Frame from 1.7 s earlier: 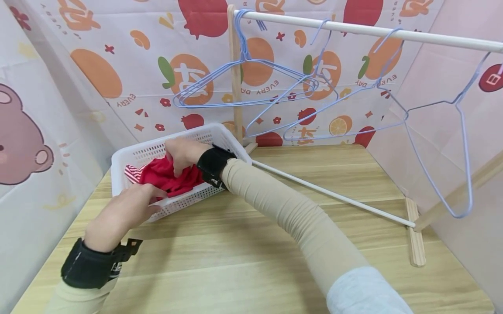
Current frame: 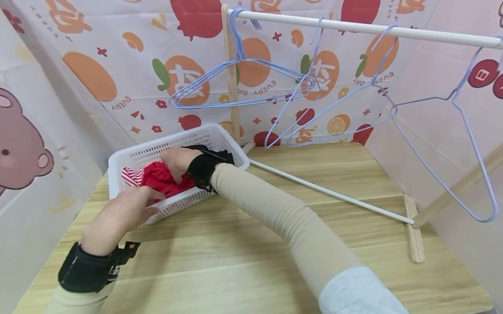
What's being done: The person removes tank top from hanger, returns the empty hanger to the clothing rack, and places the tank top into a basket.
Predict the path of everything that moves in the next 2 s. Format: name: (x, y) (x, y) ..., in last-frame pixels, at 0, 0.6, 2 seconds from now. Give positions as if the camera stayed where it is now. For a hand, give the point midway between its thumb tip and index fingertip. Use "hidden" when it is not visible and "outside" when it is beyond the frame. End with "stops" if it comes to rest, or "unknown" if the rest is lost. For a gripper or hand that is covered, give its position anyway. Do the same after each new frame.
right hand: (158, 177) (152, 172) (212, 182)

